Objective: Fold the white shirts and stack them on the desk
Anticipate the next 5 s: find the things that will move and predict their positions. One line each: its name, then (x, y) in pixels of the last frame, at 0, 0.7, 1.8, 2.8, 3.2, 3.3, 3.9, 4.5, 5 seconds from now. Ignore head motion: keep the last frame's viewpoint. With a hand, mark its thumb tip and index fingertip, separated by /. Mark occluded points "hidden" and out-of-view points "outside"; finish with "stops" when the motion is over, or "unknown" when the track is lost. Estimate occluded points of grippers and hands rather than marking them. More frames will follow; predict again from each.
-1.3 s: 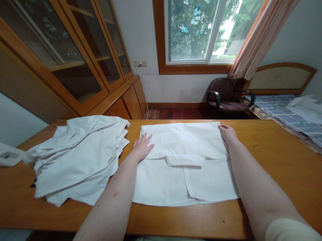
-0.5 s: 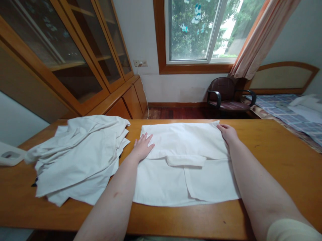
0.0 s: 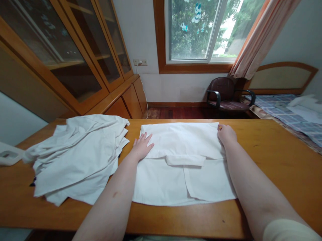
right hand: (219, 128)/(219, 127) (227, 131)/(226, 131) (224, 142)/(226, 145) (217, 138)/(218, 131) (211, 139)/(216, 133) (211, 136)/(215, 134) (223, 129)/(222, 128) (220, 127)/(221, 125) (218, 126)/(220, 125)

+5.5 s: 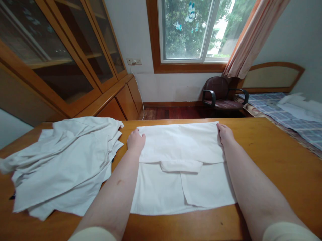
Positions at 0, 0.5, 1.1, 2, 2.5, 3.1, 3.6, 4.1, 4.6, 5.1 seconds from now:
left hand: (143, 134)/(138, 129) (141, 133)/(137, 128) (152, 134)/(149, 126) (178, 129)/(172, 120) (168, 130)/(162, 124) (153, 132)/(147, 126) (153, 132)/(147, 126) (152, 131)/(144, 125) (143, 130)/(137, 127) (142, 127)/(140, 129)
right hand: (217, 124)/(216, 125) (215, 127)/(216, 131) (205, 127)/(208, 121) (197, 131)/(205, 125) unknown

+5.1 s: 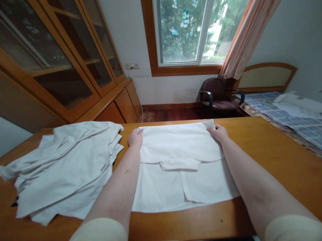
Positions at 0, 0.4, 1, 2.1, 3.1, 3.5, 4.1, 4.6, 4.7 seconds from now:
white shirt: (180, 165) (179, 156) (181, 165) (182, 156) (182, 160) stops
left hand: (142, 130)/(140, 131) (139, 122)/(138, 124) (128, 158)/(125, 152) (132, 157)/(136, 155) (136, 159)/(135, 159) (134, 166)/(136, 161) (133, 164)/(126, 156) (177, 175)/(177, 154) (177, 177)/(177, 154)
right hand: (208, 129)/(210, 128) (212, 123)/(214, 122) (231, 144)/(231, 140) (229, 149)/(229, 153) (227, 155)/(229, 159) (230, 161)/(230, 161) (227, 160)/(231, 158) (192, 172)/(189, 152) (191, 174)/(188, 154)

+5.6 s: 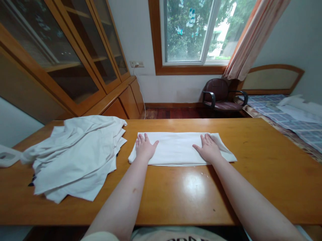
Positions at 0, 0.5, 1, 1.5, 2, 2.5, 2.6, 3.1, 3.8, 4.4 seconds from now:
white shirt: (180, 149) (180, 149) (179, 148) (178, 148) (178, 148) (178, 148) (178, 148) (178, 148) (178, 148) (187, 141)
left hand: (157, 141)/(144, 134) (154, 141)/(144, 134) (140, 136)/(138, 132) (147, 137)/(145, 130) (169, 147)/(163, 135) unknown
right hand: (194, 144)/(203, 135) (211, 136)/(217, 134) (219, 133)/(220, 136) (207, 134)/(208, 127) (187, 142)/(191, 134) (167, 143)/(170, 133) (173, 140)/(177, 132) (210, 138)/(216, 132) (195, 142)/(195, 135) (198, 138)/(203, 131)

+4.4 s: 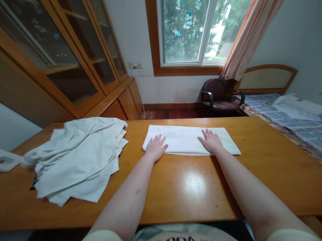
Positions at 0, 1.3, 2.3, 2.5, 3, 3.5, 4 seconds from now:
left hand: (166, 145)/(165, 138) (147, 145)/(144, 143) (152, 144)/(147, 142) (152, 140)/(149, 138) (167, 141)/(159, 133) (169, 148)/(168, 133) (181, 162)/(186, 147)
right hand: (199, 137)/(203, 130) (202, 135)/(204, 131) (183, 153)/(186, 135) (185, 147)/(184, 136) (184, 146)/(183, 137) (187, 140)/(182, 137) (185, 143)/(183, 144)

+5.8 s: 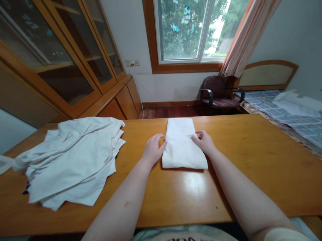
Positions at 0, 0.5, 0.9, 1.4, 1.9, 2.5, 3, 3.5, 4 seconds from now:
left hand: (168, 144)/(167, 140) (181, 165)/(179, 146) (178, 152)/(179, 147) (178, 150)/(179, 146) (186, 160)/(187, 149) (188, 161)/(193, 158) (198, 189)/(200, 161) (180, 154)/(182, 146) (183, 158)/(180, 144)
right hand: (193, 138)/(195, 134) (193, 139)/(196, 137) (192, 140)/(197, 140) (195, 141)/(199, 141) (191, 140)/(197, 141) (192, 142)/(197, 142) (193, 139)/(197, 141) (191, 139)/(196, 142) (186, 144)/(185, 138)

